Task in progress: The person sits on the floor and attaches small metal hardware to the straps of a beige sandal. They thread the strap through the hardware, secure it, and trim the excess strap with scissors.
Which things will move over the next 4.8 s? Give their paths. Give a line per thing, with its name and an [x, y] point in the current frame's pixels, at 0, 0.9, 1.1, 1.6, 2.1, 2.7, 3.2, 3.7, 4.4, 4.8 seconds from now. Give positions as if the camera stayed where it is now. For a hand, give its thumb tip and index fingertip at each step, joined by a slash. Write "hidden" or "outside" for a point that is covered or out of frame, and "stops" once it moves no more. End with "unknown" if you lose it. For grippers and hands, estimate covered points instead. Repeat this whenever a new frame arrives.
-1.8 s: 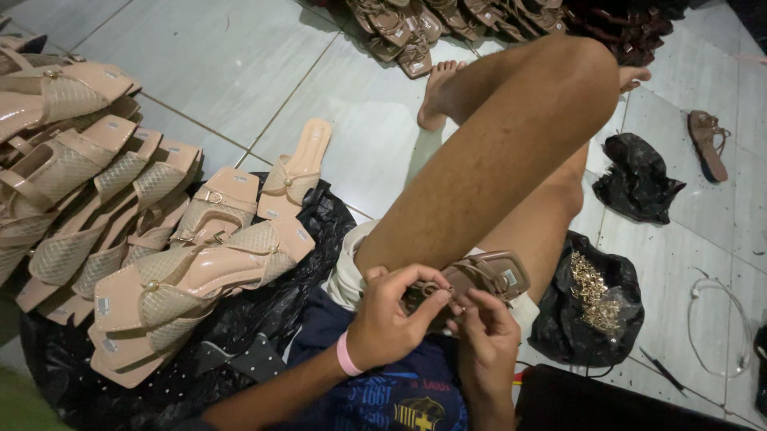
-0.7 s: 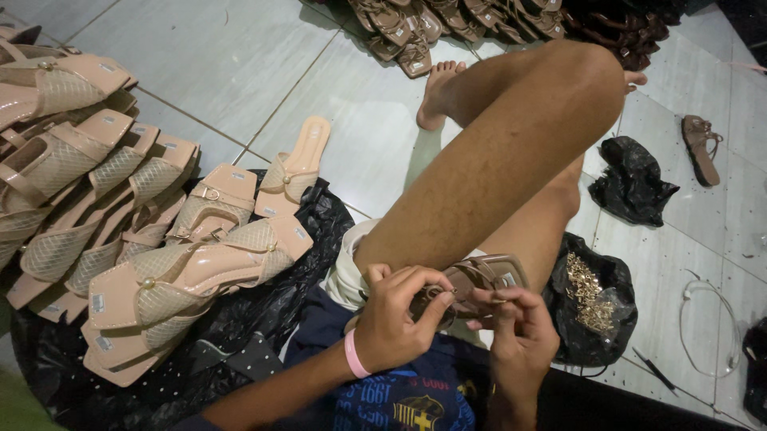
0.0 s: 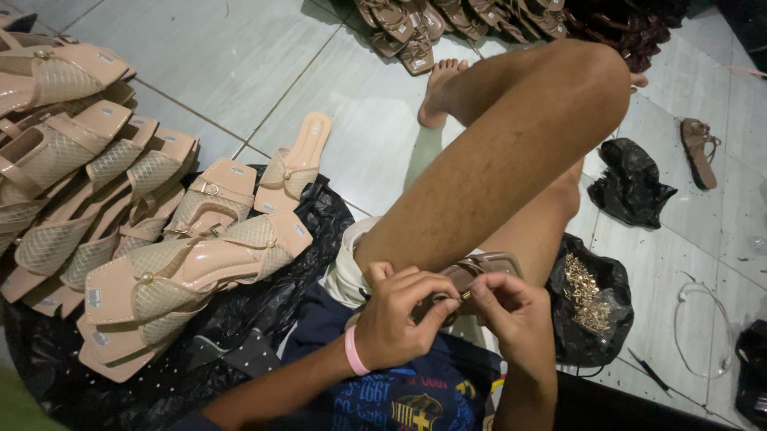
brown sandal with bow straps: [459, 287] [460, 269] [460, 266] [461, 270] [461, 282] [461, 280] [458, 285] [461, 286] [454, 296] [452, 292]
gold metal cord end cap: [467, 293] [469, 285] [470, 285] [468, 286] [478, 292] [479, 286] [479, 279] [471, 279] [465, 292] [452, 288]
left hand: [453, 307]/[451, 300] [459, 290]/[457, 280] [459, 289]/[456, 279] [457, 292]/[454, 279] [474, 315]/[464, 293] [470, 309]/[465, 295] [473, 317]/[462, 280] [463, 314]/[459, 286] [455, 341]/[439, 279] [435, 326]/[437, 281]
right hand: [477, 287]/[471, 287] [480, 272]/[473, 279] [481, 271]/[473, 277] [477, 277]/[476, 275] [490, 284]/[486, 283] [487, 289]/[491, 281] [494, 293]/[490, 271] [476, 305]/[476, 284] [485, 302]/[475, 276] [503, 302]/[516, 285]

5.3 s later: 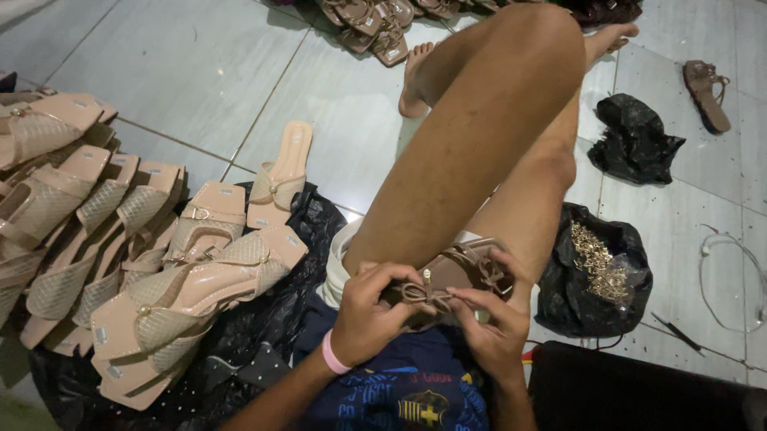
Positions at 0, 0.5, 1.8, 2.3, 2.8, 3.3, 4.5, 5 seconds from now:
brown sandal with bow straps: [443, 287] [403, 267] [376, 270] [382, 271] [387, 271] [391, 271] [431, 264] [435, 257]
gold metal cord end cap: [427, 277] [368, 283] [333, 276] [339, 274] [345, 274] [355, 282] [402, 269] [405, 275]
left hand: [424, 302]/[415, 282] [390, 304]/[369, 286] [359, 321]/[364, 281] [373, 309]/[372, 284] [380, 306]/[379, 284] [383, 318]/[384, 293] [425, 300]/[425, 288] [430, 297]/[431, 286]
right hand: [450, 300]/[456, 288] [423, 284]/[429, 276] [423, 216]/[426, 207] [425, 206]/[430, 199] [425, 203]/[430, 197] [446, 166]/[453, 148] [534, 261]/[540, 253] [450, 293]/[447, 283]

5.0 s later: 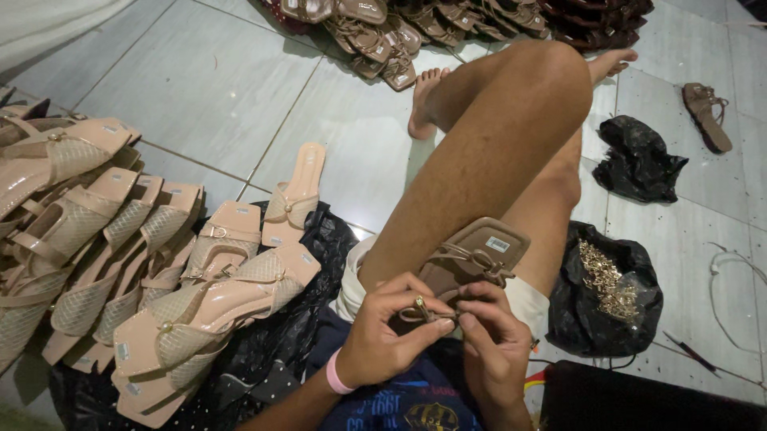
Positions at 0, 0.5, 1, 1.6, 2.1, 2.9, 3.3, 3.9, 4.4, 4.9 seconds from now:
brown sandal with bow straps: [449, 285] [448, 284] [451, 286] [455, 287] [445, 293] [377, 304] [448, 298] [473, 292] [468, 294] [463, 294]
gold metal cord end cap: [419, 304] [424, 302] [427, 298] [428, 298] [382, 300] [320, 302] [405, 303] [443, 307] stops
left hand: [446, 328]/[447, 316] [450, 327]/[449, 315] [455, 320]/[453, 310] [455, 326]/[453, 315] [435, 330]/[431, 328] [349, 325]/[352, 318] [431, 330]/[429, 324] [464, 334]/[462, 325] stops
right hand: [465, 322]/[461, 311] [467, 321]/[459, 310] [466, 317]/[462, 308] [469, 321]/[466, 311] [480, 323]/[478, 315] [572, 276]/[579, 270] [608, 273]/[603, 276] [485, 331]/[488, 319] [481, 332]/[484, 320] [517, 326]/[515, 320]

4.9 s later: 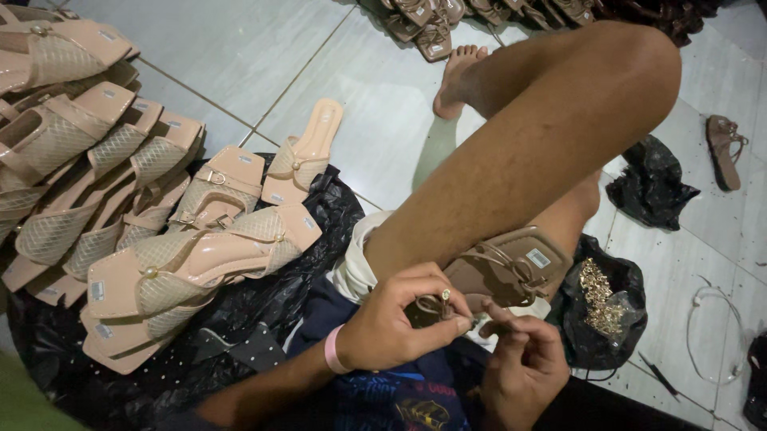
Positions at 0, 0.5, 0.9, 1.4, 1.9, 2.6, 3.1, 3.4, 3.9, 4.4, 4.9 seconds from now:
gold metal cord end cap: hidden hidden hidden hidden [505, 336] [484, 330] [483, 330] [481, 326] [475, 317] stops
right hand: [515, 328]/[512, 321] [503, 320]/[499, 316] [423, 377]/[431, 367] [390, 383]/[372, 367] [505, 345]/[519, 330] [491, 329]/[501, 327] [490, 337]/[505, 332] [486, 328]/[492, 321] [483, 315]/[480, 314] [486, 314]/[480, 312] [490, 312]/[483, 305]

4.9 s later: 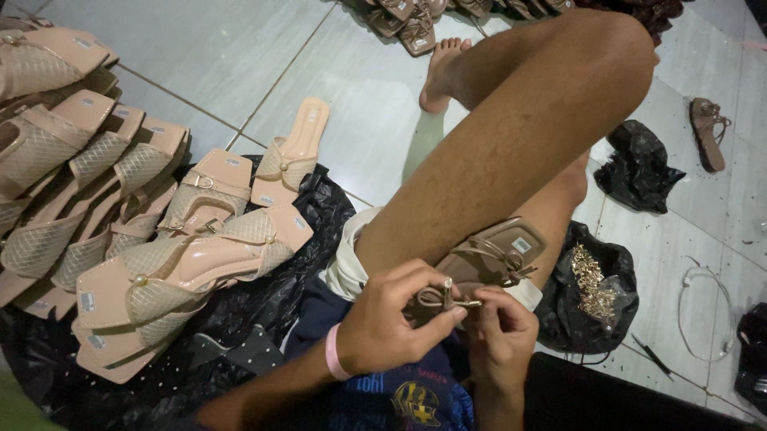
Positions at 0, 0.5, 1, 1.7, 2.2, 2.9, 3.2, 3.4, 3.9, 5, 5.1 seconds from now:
brown sandal with bow straps: [463, 277] [463, 277] [463, 277] [462, 276] [462, 277] [461, 277] [462, 275] [462, 275] [459, 273] [436, 266] [436, 266]
gold metal cord end cap: [448, 285] [443, 290] [442, 293] [443, 295] [444, 303] [453, 281] [452, 278] [452, 277] [437, 276] [391, 264] [391, 264]
gold metal cord end cap: [472, 304] [467, 310] [467, 310] [463, 309] [467, 316] [471, 302] [470, 302] [469, 301] [465, 297] [436, 275] [436, 275]
left hand: [458, 314]/[449, 298] [454, 315]/[452, 302] [457, 317]/[453, 306] [453, 319]/[451, 302] [457, 323]/[455, 308] [455, 320]/[449, 295] [455, 319]/[451, 294] [457, 319]/[452, 295] [448, 316]/[435, 295] [325, 226]/[384, 220] [399, 220]/[399, 187]
right hand: [483, 302]/[476, 295] [470, 309]/[473, 306] [465, 306]/[466, 307] [468, 306]/[469, 306] [468, 313]/[470, 312] [474, 302]/[472, 292] [472, 302]/[473, 293] [473, 301]/[471, 293] [486, 304]/[485, 294] [579, 274]/[607, 282] [582, 262]/[610, 267]

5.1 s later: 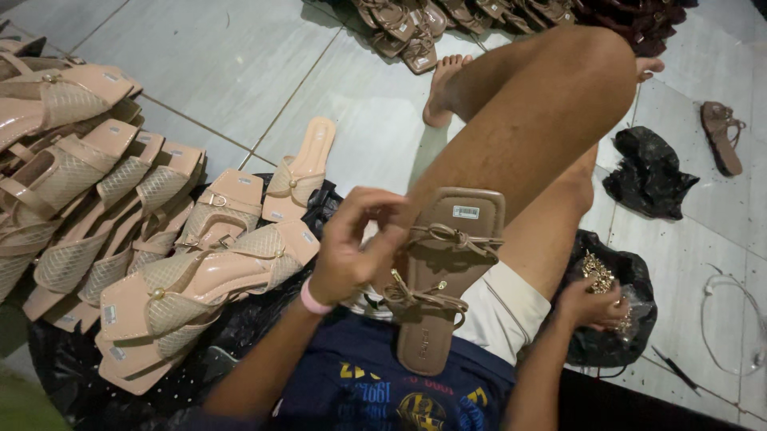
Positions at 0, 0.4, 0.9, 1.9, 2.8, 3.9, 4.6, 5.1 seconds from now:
gold metal cord end cap: [397, 277] hidden hidden [422, 279] [417, 275] [423, 284] [423, 275] [423, 282]
gold metal cord end cap: [441, 286] [462, 292] [473, 302] [466, 295] stops
left hand: [403, 233]/[402, 201] [463, 255]/[485, 232] [476, 261]/[477, 232] [468, 235]/[469, 223] [466, 221]/[468, 220] [470, 222]/[461, 220] [452, 244]/[458, 190] [449, 251]/[446, 240]
right hand: [597, 272]/[628, 276] [492, 263]/[520, 237] [503, 246]/[509, 229] [494, 249]/[492, 249] [462, 234]/[480, 219] [469, 235]/[486, 233] [459, 257]/[486, 229] [469, 238]/[480, 224]

